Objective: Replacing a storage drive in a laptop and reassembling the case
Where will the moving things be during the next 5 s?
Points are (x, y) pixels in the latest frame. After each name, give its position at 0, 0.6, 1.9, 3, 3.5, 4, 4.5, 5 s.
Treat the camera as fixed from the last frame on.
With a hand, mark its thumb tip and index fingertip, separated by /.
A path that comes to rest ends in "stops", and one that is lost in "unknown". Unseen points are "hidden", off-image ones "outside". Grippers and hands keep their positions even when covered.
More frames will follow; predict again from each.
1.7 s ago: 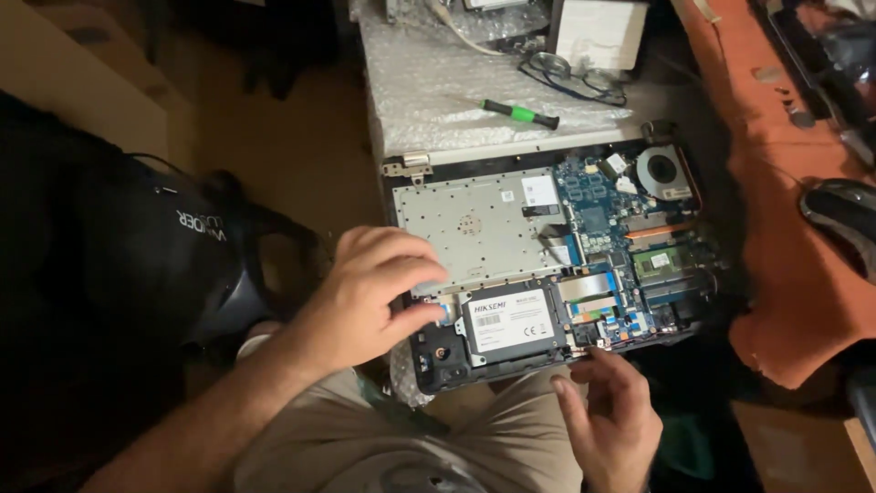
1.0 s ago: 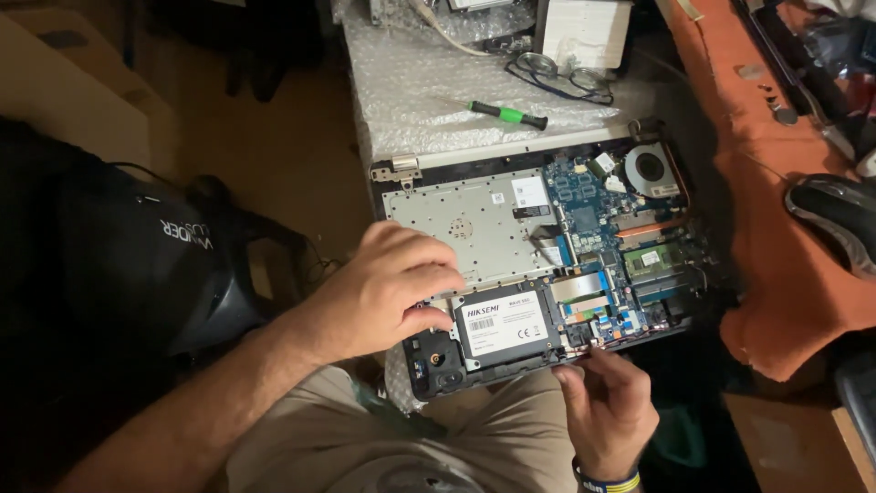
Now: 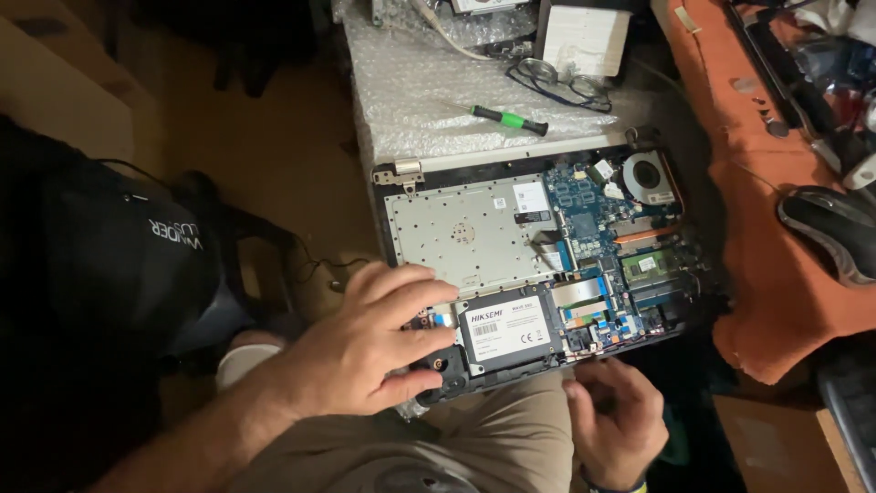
green and black screwdriver: (506, 119) (506, 119) (515, 139) (528, 152) (532, 155) (548, 154) (598, 188) (557, 340)
left hand: (444, 379)/(448, 341) (375, 352)/(388, 297) (453, 128)/(459, 95) (469, 128)/(473, 106) (470, 131)/(475, 115) (485, 141)/(491, 135) (494, 192)/(481, 99) (426, 330)/(469, 333)
right hand: (568, 381)/(590, 373) (548, 141)/(552, 116) (538, 161)/(540, 140) (550, 172)/(554, 149) (555, 173)/(557, 151) (593, 161)/(604, 138) (635, 199)/(643, 194) (567, 372)/(573, 331)

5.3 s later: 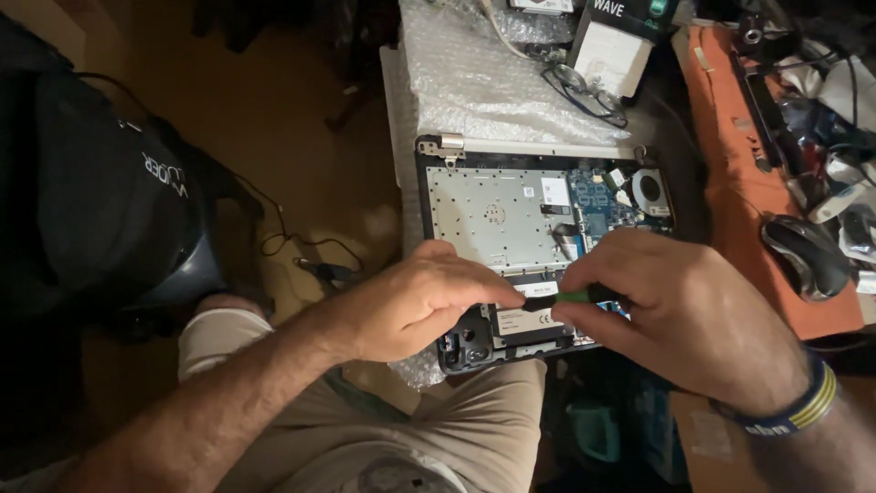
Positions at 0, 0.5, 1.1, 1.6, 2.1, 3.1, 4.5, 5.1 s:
green and black screwdriver: (554, 300) (548, 300) (543, 302) (538, 305) (529, 308) (528, 311) (520, 317) (528, 318)
left hand: (471, 298)/(522, 305) (468, 299)/(517, 304) (466, 301)/(513, 306) (457, 303)/(509, 306) (416, 304)/(436, 281) (447, 357)/(431, 290) (451, 368)/(429, 286) (450, 367)/(429, 286)
right hand: (559, 319)/(563, 289) (551, 317)/(556, 287) (541, 317)/(553, 291) (549, 321)/(552, 282) (521, 317)/(539, 283) (525, 321)/(567, 291) (515, 326)/(566, 303) (520, 330)/(554, 307)

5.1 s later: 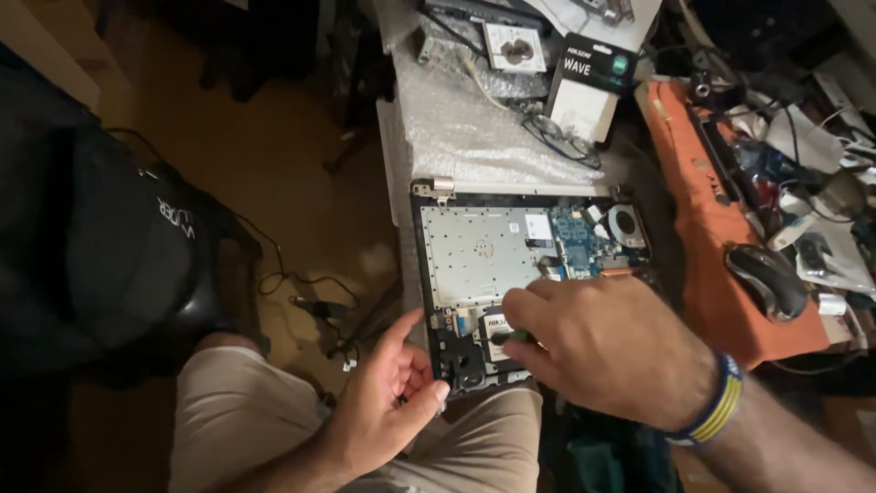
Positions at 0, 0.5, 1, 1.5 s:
green and black screwdriver: (512, 337) (513, 333) (520, 328) (641, 346)
left hand: (442, 388)/(422, 312) (442, 388)/(421, 311) (443, 393)/(422, 313) (452, 366)/(434, 309)
right hand: (505, 348)/(535, 325) (504, 344)/(533, 314) (508, 343)/(542, 320) (635, 372)/(664, 344)

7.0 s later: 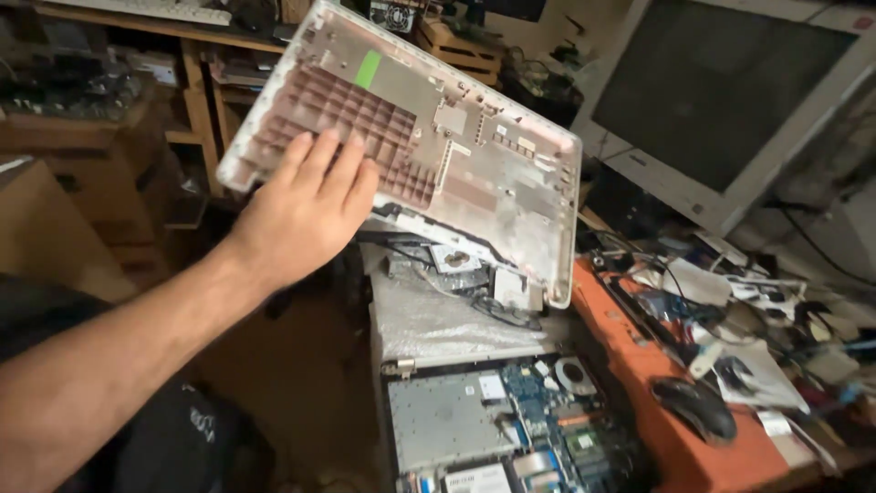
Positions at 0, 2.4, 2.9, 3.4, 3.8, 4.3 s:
silver laptop bottom cover: (411, 148) outside outside (500, 480) (495, 443) (495, 437)
left hand: (362, 191)/(371, 167) (200, 480)/(188, 484) (283, 416)/(305, 393) (327, 404)/(344, 377) (346, 375)/(361, 358) (358, 369)/(371, 354)
right hand: (630, 474)/(631, 456) outside unknown

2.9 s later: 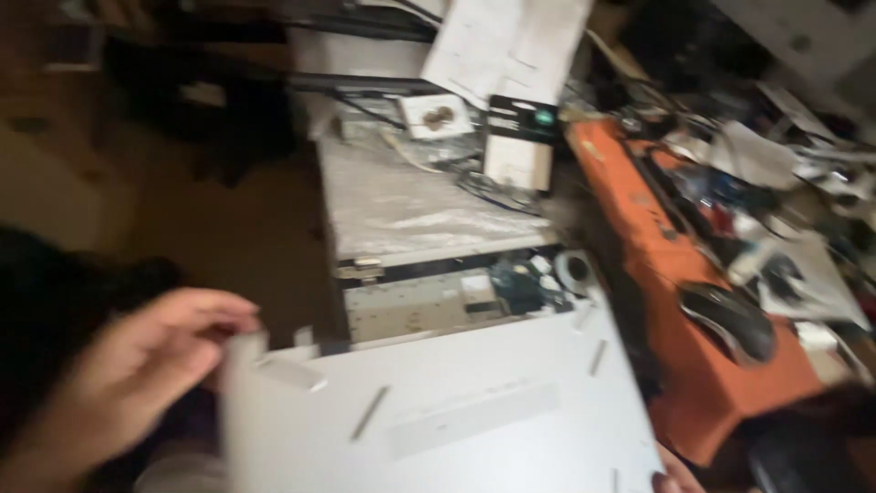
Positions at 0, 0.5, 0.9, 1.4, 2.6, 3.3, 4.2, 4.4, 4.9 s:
silver laptop bottom cover: (452, 445) (494, 398) (491, 362) (490, 349) (493, 345) (489, 352) (477, 360) (468, 371) (428, 390)
laptop body: (465, 299) (465, 299) (465, 299) (465, 299) (465, 299) (465, 299) (472, 356) (463, 368) (418, 387)
left hand: (219, 347)/(250, 311) (269, 344)/(297, 295) (298, 294)/(321, 263) (316, 283)/(335, 256) (352, 264)/(353, 252) (389, 302)/(376, 260) (374, 322)/(344, 281) (359, 341)/(339, 294) (314, 320)/(323, 265)

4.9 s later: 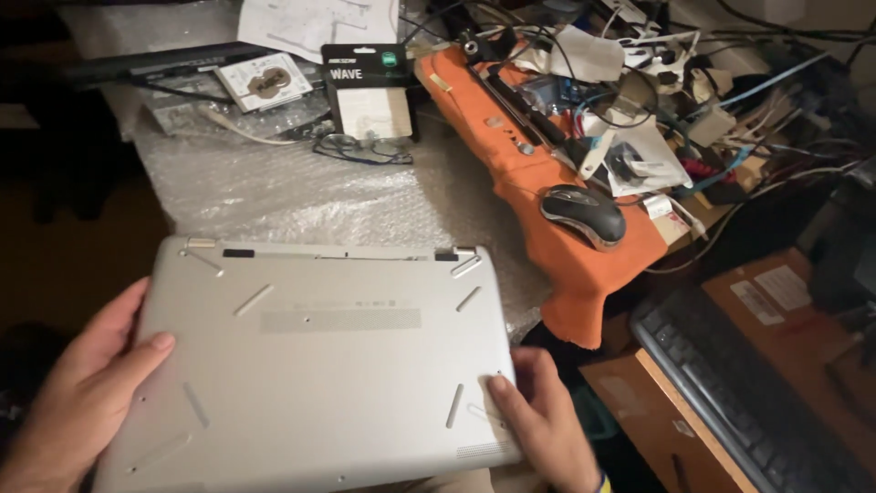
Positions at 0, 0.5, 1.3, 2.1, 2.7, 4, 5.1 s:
silver laptop bottom cover: (322, 367) (331, 376) (317, 365) (323, 373) (327, 373) (397, 357) (383, 361)
laptop body: (322, 367) (331, 374) (326, 366) (340, 375) (343, 375) (413, 353) (411, 353)
left hand: (168, 337)/(169, 276) (445, 361)/(438, 269) (468, 349)/(468, 265) (487, 373)/(490, 266) (486, 378)/(491, 267) (485, 387)/(502, 274) (504, 427)/(516, 297)
right hand: (497, 378)/(502, 357) (487, 316)/(508, 338) (495, 387)/(476, 388) (500, 370)/(470, 382) (493, 336)/(465, 353) (502, 414)/(466, 406) (491, 345)/(494, 380)

